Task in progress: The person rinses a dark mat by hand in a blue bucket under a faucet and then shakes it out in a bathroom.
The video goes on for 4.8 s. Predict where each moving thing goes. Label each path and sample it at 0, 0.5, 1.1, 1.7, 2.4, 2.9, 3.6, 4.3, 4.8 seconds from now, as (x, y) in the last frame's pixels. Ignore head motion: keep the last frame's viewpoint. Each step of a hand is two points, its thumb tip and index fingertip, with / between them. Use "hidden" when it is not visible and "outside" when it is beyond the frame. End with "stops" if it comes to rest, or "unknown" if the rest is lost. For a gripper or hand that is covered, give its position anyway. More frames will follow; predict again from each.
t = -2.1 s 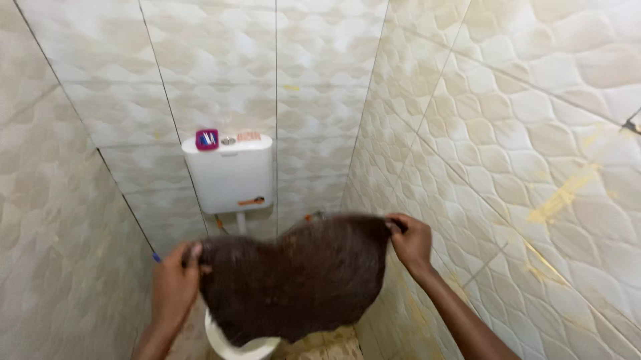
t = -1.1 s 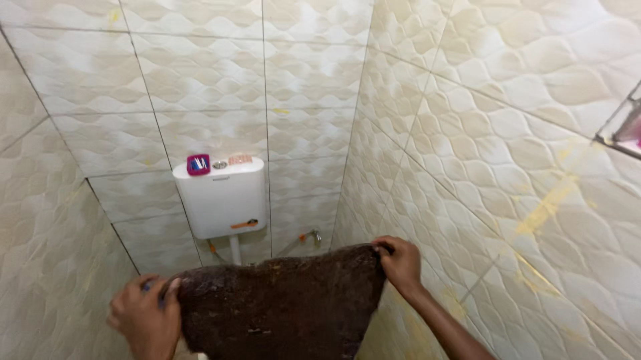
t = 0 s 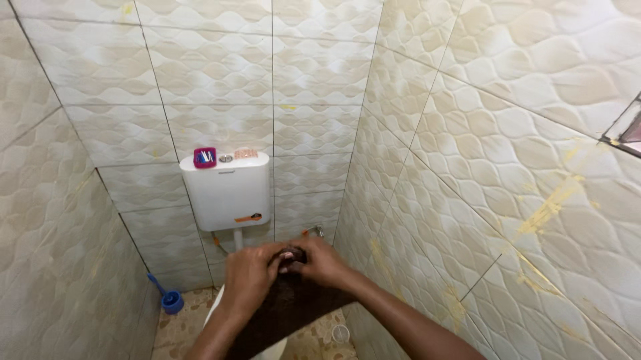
dark brown mat: (285, 310) (295, 290) (306, 271) (295, 295) (287, 283) (281, 283) (272, 306) (283, 301) (282, 298)
left hand: (287, 253)/(287, 249) (249, 318)/(233, 297) (207, 333)/(201, 314) (150, 298)/(149, 289) (152, 283)/(145, 287) (159, 265)/(155, 273) (146, 280)/(147, 281) (165, 281)/(169, 287) (155, 275)/(158, 278)
right hand: (283, 269)/(281, 242) (304, 235)/(294, 227) (384, 183)/(382, 184) (404, 224)/(408, 223) (419, 237)/(413, 229) (417, 237)/(415, 230) (416, 246)/(410, 237) (421, 256)/(414, 245) (426, 237)/(420, 231)

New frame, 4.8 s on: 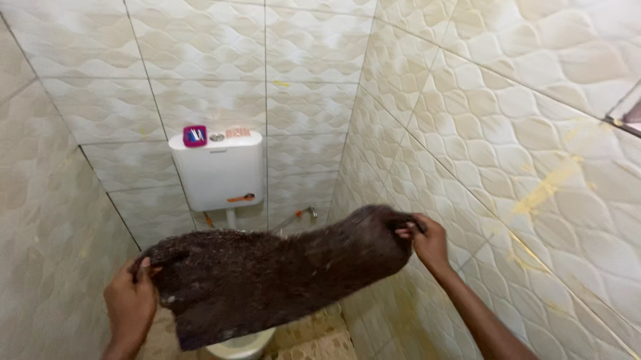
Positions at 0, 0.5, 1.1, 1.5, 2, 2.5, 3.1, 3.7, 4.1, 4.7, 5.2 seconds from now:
dark brown mat: (275, 278) (274, 269) (270, 285) (272, 271) (261, 295) (287, 284) (269, 268) (249, 266) (273, 272) (271, 283) (272, 276)
left hand: (144, 257)/(147, 260) (143, 247)/(145, 252) (157, 248)/(150, 249) (193, 224)/(194, 224) (257, 244)/(249, 232) (223, 322)/(205, 312) (168, 287)/(140, 305) (141, 247)/(138, 263) (175, 253)/(174, 261) (179, 277)/(169, 280) (171, 271)/(166, 295)
right hand: (419, 216)/(413, 211) (411, 213)/(405, 209) (410, 226)/(407, 224) (379, 225)/(380, 215) (268, 246)/(263, 246) (305, 210)/(305, 215) (368, 200)/(365, 202) (364, 205)/(363, 212) (369, 214)/(367, 213) (360, 225)/(364, 230) (366, 222)/(363, 224)

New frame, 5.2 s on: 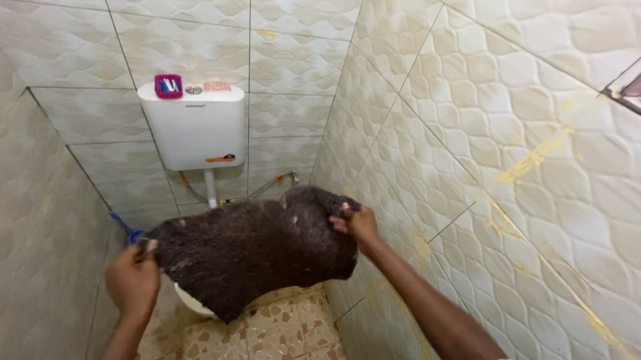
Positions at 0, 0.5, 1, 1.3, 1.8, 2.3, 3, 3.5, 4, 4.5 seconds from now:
dark brown mat: (255, 248) (261, 261) (236, 262) (255, 252) (249, 269) (232, 274) (284, 242) (305, 244) (245, 234) (244, 226)
left hand: (148, 242)/(142, 266) (149, 242)/(141, 267) (138, 250)/(131, 277) (131, 237)/(135, 249) (182, 214)/(172, 214) (234, 223)/(220, 212) (171, 282)/(159, 278) (189, 292)/(181, 291) (82, 217)/(80, 215) (76, 202)/(72, 202)
right hand: (352, 197)/(348, 199) (359, 194)/(356, 198) (354, 193)/(348, 198) (349, 194)/(344, 198) (342, 187)/(350, 179) (262, 202)/(261, 205) (369, 144)/(365, 147) (409, 154)/(403, 158) (388, 158)/(390, 169) (364, 161)/(361, 166)

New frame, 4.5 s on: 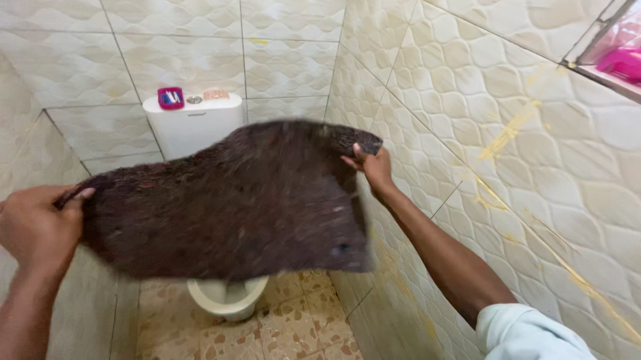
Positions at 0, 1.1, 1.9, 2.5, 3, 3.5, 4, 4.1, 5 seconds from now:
dark brown mat: (240, 210) (226, 232) (243, 217) (239, 221) (239, 232) (249, 227) (258, 241) (258, 240) (213, 252)
left hand: (81, 190)/(76, 190) (82, 206)/(83, 210) (100, 229)/(92, 228) (96, 241)/(89, 240) (104, 228)/(107, 230) (111, 221)/(115, 214) (104, 209)/(107, 203) (96, 212)/(98, 205) (9, 293)/(4, 298)
right hand: (354, 145)/(352, 150) (360, 160)/(358, 168) (366, 167)/(362, 168) (364, 171)/(363, 172) (362, 182)/(359, 183) (366, 186)/(367, 193) (379, 183)/(375, 183) (377, 180)/(374, 179) (338, 169)/(336, 173)

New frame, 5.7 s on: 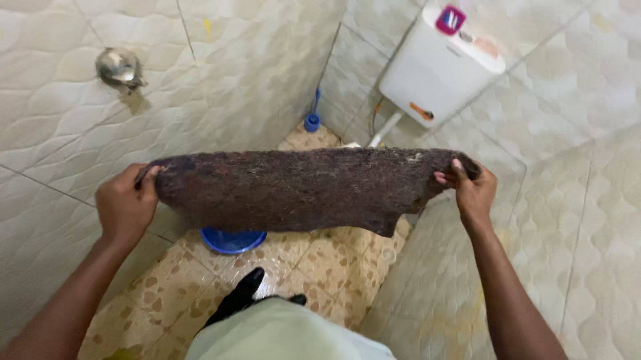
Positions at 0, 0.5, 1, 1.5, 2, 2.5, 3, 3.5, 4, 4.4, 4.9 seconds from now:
dark brown mat: (306, 190) (283, 192) (285, 188) (306, 193) (389, 168) (428, 168) (421, 168) (413, 142) (419, 175) (422, 172) (406, 180)
left hand: (155, 168)/(151, 168) (126, 182)/(120, 185) (132, 169)/(126, 172) (172, 157)/(167, 158) (253, 87)/(249, 86) (331, 57)/(330, 55) (336, 54)/(330, 54) unknown
right hand: (456, 160)/(452, 161) (440, 150)/(435, 152) (440, 159)/(437, 163) (461, 175)/(457, 175) (603, 205)/(592, 209) (608, 226)/(596, 229) (603, 250)/(588, 254) (627, 208)/(610, 213) (591, 216)/(583, 222) (589, 251)/(581, 257) (532, 239)/(549, 241)

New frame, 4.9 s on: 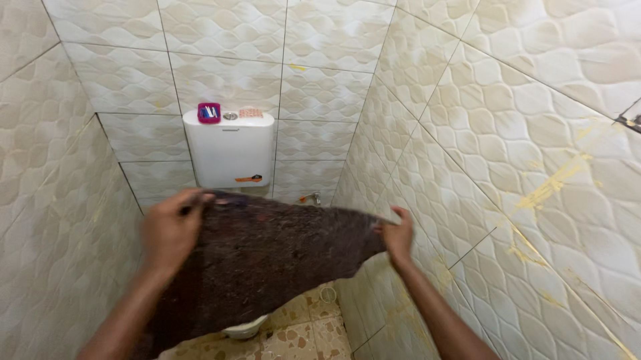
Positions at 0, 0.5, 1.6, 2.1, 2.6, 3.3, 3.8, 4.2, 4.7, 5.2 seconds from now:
dark brown mat: (262, 262) (238, 274) (283, 235) (286, 227) (274, 245) (267, 260) (270, 258) (272, 236) (275, 246) (272, 249)
left hand: (207, 198)/(206, 190) (244, 240)/(224, 205) (168, 259)/(170, 267) (182, 198)/(192, 199) (162, 201)/(164, 195) (169, 214)/(162, 206) (172, 217)/(169, 218) (155, 206)/(155, 221) (159, 206)/(153, 199) (170, 196)/(164, 194)
right hand: (381, 216)/(390, 207) (274, 211)/(275, 212) (360, 171)/(357, 171) (377, 190)/(374, 188) (377, 203)/(371, 211) (374, 208)/(368, 213) (378, 203)/(373, 207) (381, 199)/(380, 201) (386, 191)/(386, 194) (377, 202)/(386, 201)

